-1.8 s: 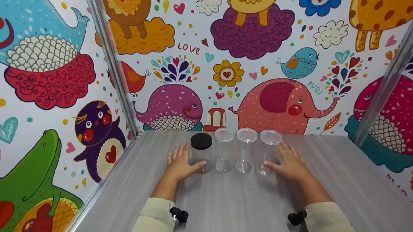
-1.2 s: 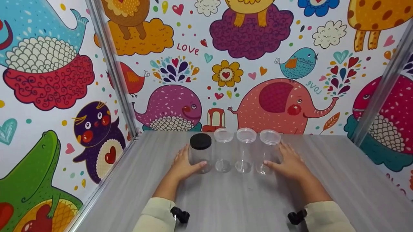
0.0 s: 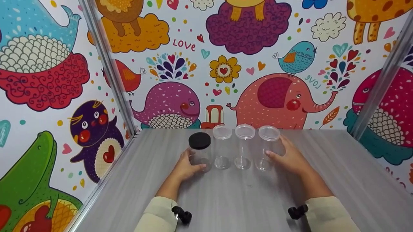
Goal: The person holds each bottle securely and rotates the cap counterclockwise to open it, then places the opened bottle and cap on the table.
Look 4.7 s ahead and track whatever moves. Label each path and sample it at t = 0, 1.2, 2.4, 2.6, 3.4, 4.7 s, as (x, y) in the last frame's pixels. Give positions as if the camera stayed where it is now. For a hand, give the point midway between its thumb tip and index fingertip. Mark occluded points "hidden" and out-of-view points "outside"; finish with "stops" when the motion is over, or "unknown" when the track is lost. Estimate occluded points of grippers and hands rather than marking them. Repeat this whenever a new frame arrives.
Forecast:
clear plastic jar: (201, 156) (216, 155) (230, 161) stops
black screw lid: (199, 140) (219, 139) (244, 150) stops
left hand: (198, 159) (211, 159) (228, 165) (229, 167) stops
right hand: (271, 145) (270, 134) (246, 150) (244, 152) (242, 154) (242, 156)

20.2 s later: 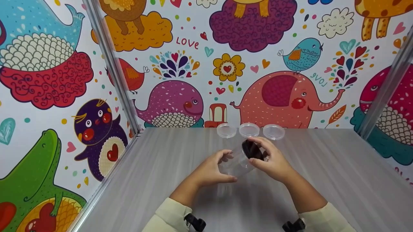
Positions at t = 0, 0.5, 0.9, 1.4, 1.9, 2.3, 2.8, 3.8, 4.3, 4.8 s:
clear plastic jar: (236, 161) (236, 161) (237, 161) (233, 154) (210, 138) (196, 132) (174, 132) (163, 142) stops
black screw lid: (252, 150) (253, 151) (254, 150) (268, 141) (297, 132) (305, 132) (301, 142) (287, 155) (284, 156) (283, 155)
left hand: (235, 168) (235, 168) (235, 168) (230, 161) (210, 144) (196, 139) (176, 140) (163, 150) (162, 150) (159, 150)
right hand: (249, 152) (248, 150) (250, 150) (262, 139) (301, 123) (310, 126) (304, 138) (290, 158) stops

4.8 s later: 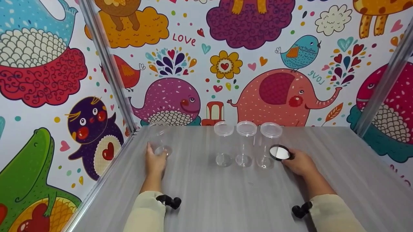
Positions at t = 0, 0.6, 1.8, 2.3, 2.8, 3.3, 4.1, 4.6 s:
left hand: (156, 149) (153, 148) (182, 140) (210, 149) (221, 150) (223, 152) (220, 148) (225, 149)
right hand: (285, 159) (287, 157) (285, 132) (286, 129) (283, 128) (281, 126) (274, 127) (264, 132)

